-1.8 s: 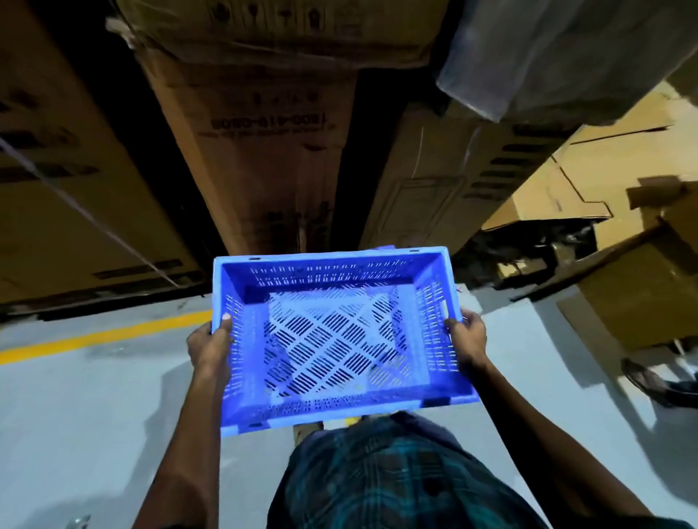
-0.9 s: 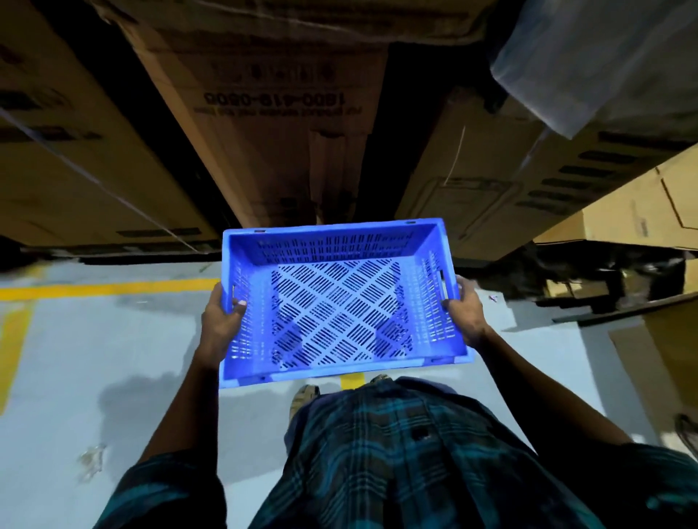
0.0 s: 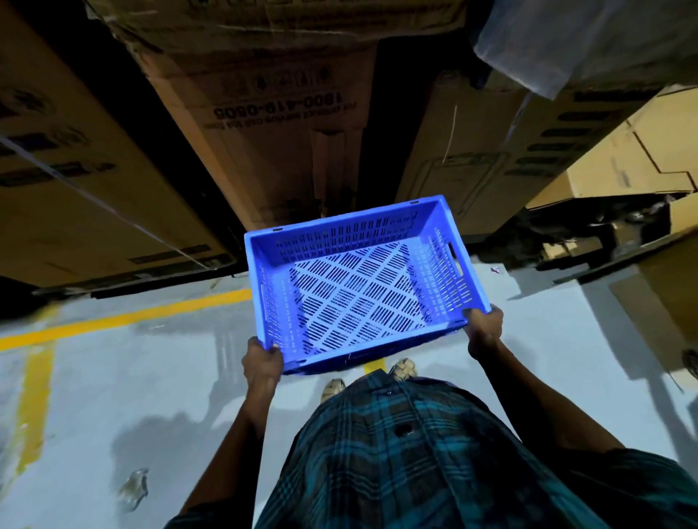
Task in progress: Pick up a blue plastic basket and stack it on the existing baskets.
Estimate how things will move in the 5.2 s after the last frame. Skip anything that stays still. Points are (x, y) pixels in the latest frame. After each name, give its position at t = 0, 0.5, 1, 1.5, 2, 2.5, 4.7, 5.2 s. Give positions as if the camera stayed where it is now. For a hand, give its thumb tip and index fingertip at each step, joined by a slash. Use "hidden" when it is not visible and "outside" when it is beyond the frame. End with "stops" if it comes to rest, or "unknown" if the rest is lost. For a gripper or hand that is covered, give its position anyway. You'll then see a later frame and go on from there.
blue plastic basket: (363, 286) (366, 285) (354, 267) stops
left hand: (274, 349)/(266, 348) (281, 365)/(261, 351) (430, 422)/(438, 392) outside outside outside unknown
right hand: (466, 314)/(476, 310) (441, 380)/(468, 367) (518, 497)/(541, 479) outside outside outside unknown

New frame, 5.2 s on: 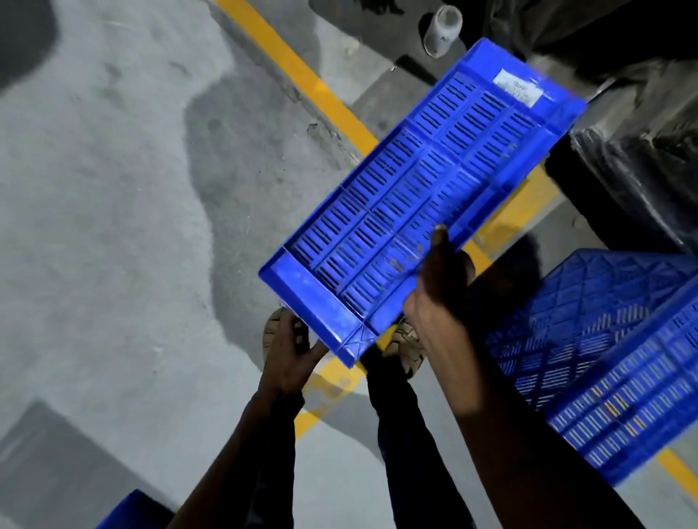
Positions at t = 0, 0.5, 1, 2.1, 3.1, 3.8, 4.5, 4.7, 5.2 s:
blue plastic basket: hidden (411, 250) (377, 272) (376, 271) hidden hidden hidden hidden hidden

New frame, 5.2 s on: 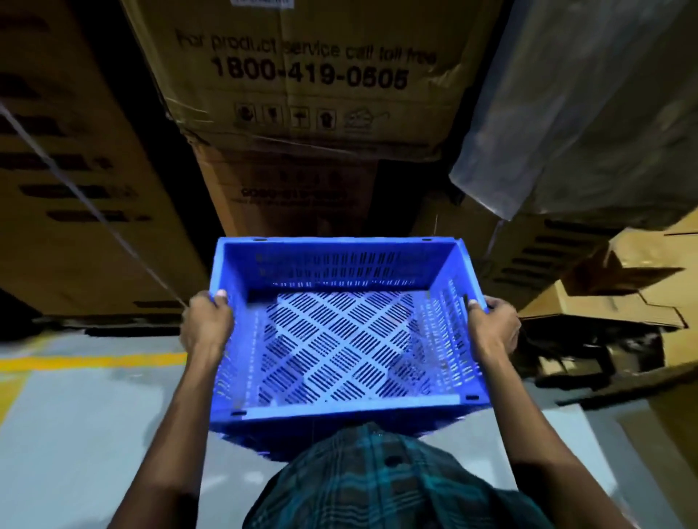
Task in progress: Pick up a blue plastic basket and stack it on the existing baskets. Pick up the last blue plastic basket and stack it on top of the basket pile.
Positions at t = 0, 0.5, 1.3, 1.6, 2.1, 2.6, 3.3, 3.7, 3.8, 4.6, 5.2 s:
blue plastic basket: (347, 333) (339, 338) (340, 348) (374, 373) outside stops
left hand: (218, 292)/(214, 303) (224, 310)/(214, 316) (245, 349)/(196, 325) (291, 404)/(262, 384) (311, 495)/(278, 470) outside unknown
right hand: (476, 299)/(482, 299) (477, 312)/(483, 309) (468, 334)/(496, 317) (425, 374)/(430, 354) (353, 455)/(340, 414) outside unknown

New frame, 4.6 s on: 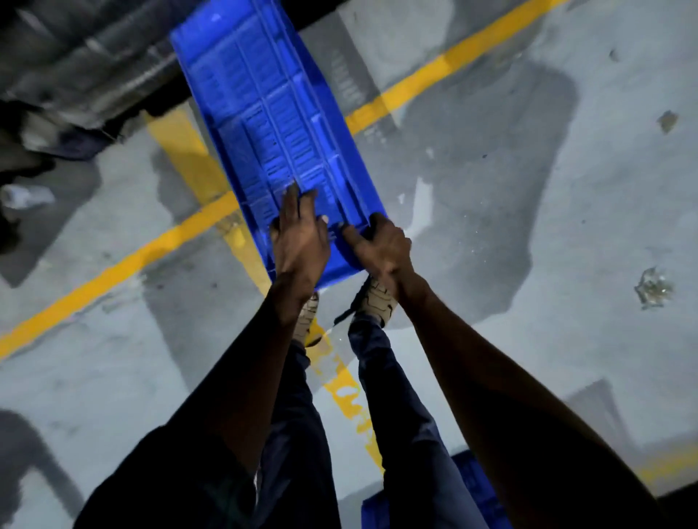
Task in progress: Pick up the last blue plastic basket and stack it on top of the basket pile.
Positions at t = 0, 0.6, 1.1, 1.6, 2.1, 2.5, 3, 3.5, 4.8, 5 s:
blue plastic basket: (278, 136) (369, 270) outside hidden hidden hidden hidden hidden hidden hidden
left hand: (322, 217)/(312, 194) (303, 307)/(314, 272) unknown
right hand: (340, 221)/(364, 240) (452, 276)/(456, 331) unknown

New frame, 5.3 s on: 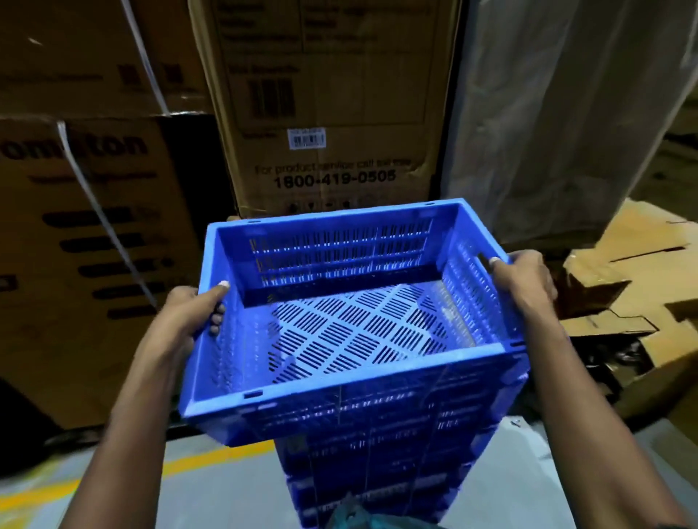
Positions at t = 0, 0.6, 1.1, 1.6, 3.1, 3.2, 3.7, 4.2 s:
blue plastic basket: (358, 319) (377, 316) (388, 303) (381, 315) (388, 308) (387, 309) (390, 311) (409, 308)
left hand: (227, 281)/(221, 298) (268, 273)/(268, 285) (273, 270)/(275, 280) (262, 287)/(260, 298) (269, 283)/(263, 302) (266, 282)/(258, 301) (269, 293)/(247, 292) (352, 295)/(317, 292)
right hand: (493, 259)/(497, 265) (490, 255)/(497, 273) (490, 250)/(507, 256) (484, 254)/(498, 257) (481, 261)/(507, 264) (476, 264)/(506, 261) (476, 265)/(508, 257) (445, 317)/(445, 293)

